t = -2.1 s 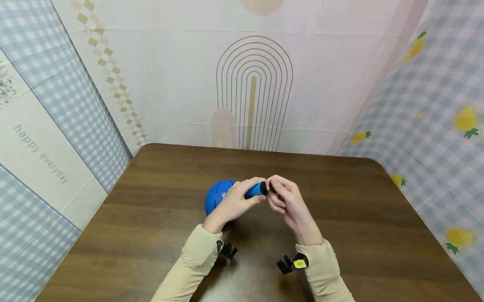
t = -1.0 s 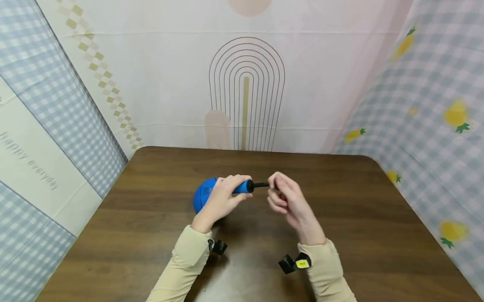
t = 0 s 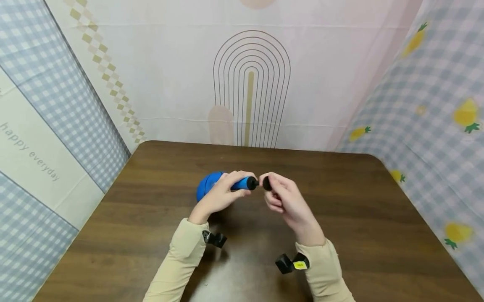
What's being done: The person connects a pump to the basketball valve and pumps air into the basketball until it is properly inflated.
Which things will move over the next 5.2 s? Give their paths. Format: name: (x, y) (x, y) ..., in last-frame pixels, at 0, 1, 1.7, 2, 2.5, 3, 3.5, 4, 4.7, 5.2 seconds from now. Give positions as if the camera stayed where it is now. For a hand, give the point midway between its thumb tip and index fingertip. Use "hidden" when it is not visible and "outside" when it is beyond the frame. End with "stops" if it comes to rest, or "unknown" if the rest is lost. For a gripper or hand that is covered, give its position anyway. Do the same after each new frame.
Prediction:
small blue basketball: (213, 190) (228, 198) (217, 194) (224, 199) (220, 197) (220, 196) (214, 194) (206, 186) stops
blue and black hand pump: (244, 184) (255, 192) (247, 184) (255, 190) (253, 187) (253, 187) (243, 186) (238, 180) stops
left hand: (255, 185) (266, 192) (261, 186) (270, 188) (265, 187) (266, 188) (257, 185) (253, 182) stops
right hand: (268, 181) (272, 182) (285, 177) (270, 178) (297, 177) (272, 181) (263, 182) (279, 181) (270, 179) (284, 176)

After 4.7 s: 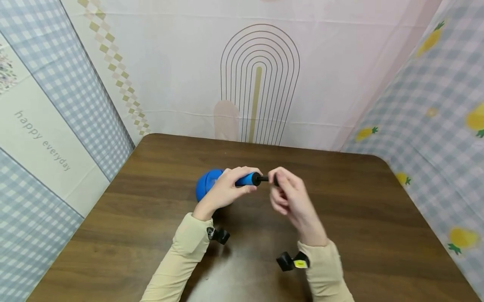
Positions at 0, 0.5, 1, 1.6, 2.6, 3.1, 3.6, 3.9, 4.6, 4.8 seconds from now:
small blue basketball: (213, 188) (212, 185) (216, 190) (215, 191) (214, 193) (215, 186) (206, 189) (204, 186) (198, 184) (205, 184)
blue and black hand pump: (248, 179) (245, 177) (248, 182) (245, 179) (255, 183) (247, 177) (247, 179) (241, 175) (239, 174) (242, 177)
left hand: (261, 181) (258, 180) (262, 184) (258, 181) (264, 183) (258, 179) (256, 179) (252, 175) (249, 174) (253, 179)
right hand: (276, 178) (291, 176) (283, 180) (282, 176) (281, 175) (294, 174) (268, 174) (290, 168) (287, 168) (267, 173)

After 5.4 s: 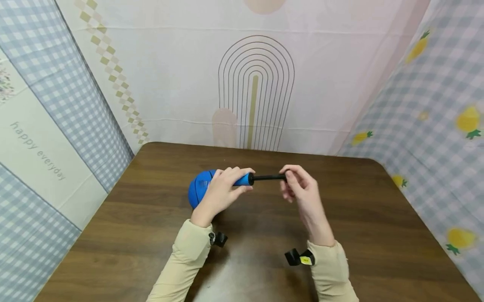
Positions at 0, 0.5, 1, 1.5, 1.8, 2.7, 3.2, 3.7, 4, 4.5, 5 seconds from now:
small blue basketball: (206, 190) (212, 190) (209, 191) (208, 190) (210, 189) (209, 189) (209, 188) (226, 196) (217, 194) stops
blue and black hand pump: (244, 180) (245, 178) (245, 181) (233, 174) (240, 178) (248, 182) (236, 178) (255, 190) (247, 186) stops
left hand: (256, 180) (257, 178) (256, 181) (246, 173) (252, 179) (259, 180) (251, 179) (269, 189) (260, 186) stops
right hand: (283, 172) (281, 173) (268, 177) (292, 171) (277, 175) (272, 177) (282, 175) (270, 180) (283, 180) (270, 182) (268, 183)

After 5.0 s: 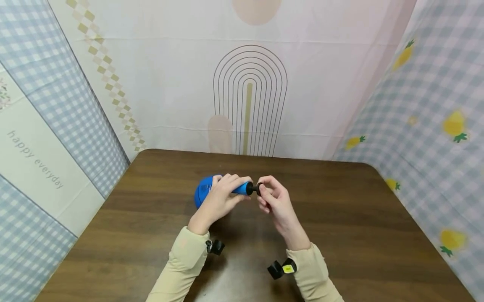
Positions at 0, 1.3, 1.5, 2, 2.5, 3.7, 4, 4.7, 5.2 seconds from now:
small blue basketball: (211, 195) (209, 200) (207, 195) (205, 197) (193, 192) (196, 194) (198, 200) (204, 197) (202, 199)
blue and black hand pump: (242, 188) (244, 187) (241, 185) (241, 187) (231, 182) (228, 183) (238, 188) (239, 187) (233, 184)
left hand: (253, 190) (254, 187) (251, 185) (252, 188) (243, 183) (242, 184) (250, 188) (251, 186) (245, 183)
right hand: (261, 185) (265, 181) (274, 179) (262, 183) (274, 178) (276, 178) (268, 181) (266, 181) (285, 175)

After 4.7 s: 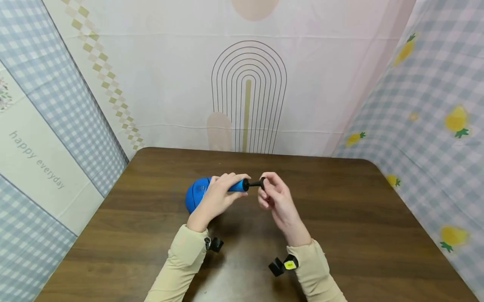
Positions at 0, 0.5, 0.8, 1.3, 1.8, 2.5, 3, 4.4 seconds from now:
small blue basketball: (203, 196) (201, 198) (207, 199) (196, 192) (188, 189) (194, 193) (202, 195) (206, 196)
blue and black hand pump: (238, 185) (233, 183) (239, 187) (237, 182) (230, 179) (233, 178) (237, 181) (242, 183)
right hand: (266, 179) (285, 174) (266, 177) (276, 177) (283, 174) (282, 176) (271, 182) (268, 179)

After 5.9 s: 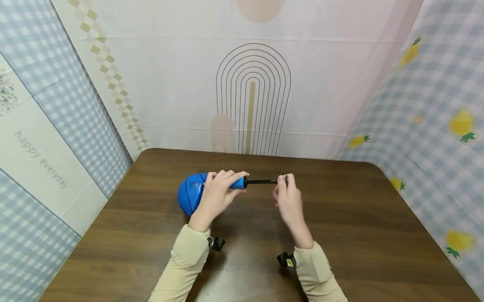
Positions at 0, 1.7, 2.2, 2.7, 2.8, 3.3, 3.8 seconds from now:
small blue basketball: (197, 195) (209, 196) (208, 198) (198, 195) (202, 198) stops
right hand: (276, 181) (262, 186) (266, 185) (274, 183) (268, 185) (277, 181) (269, 184)

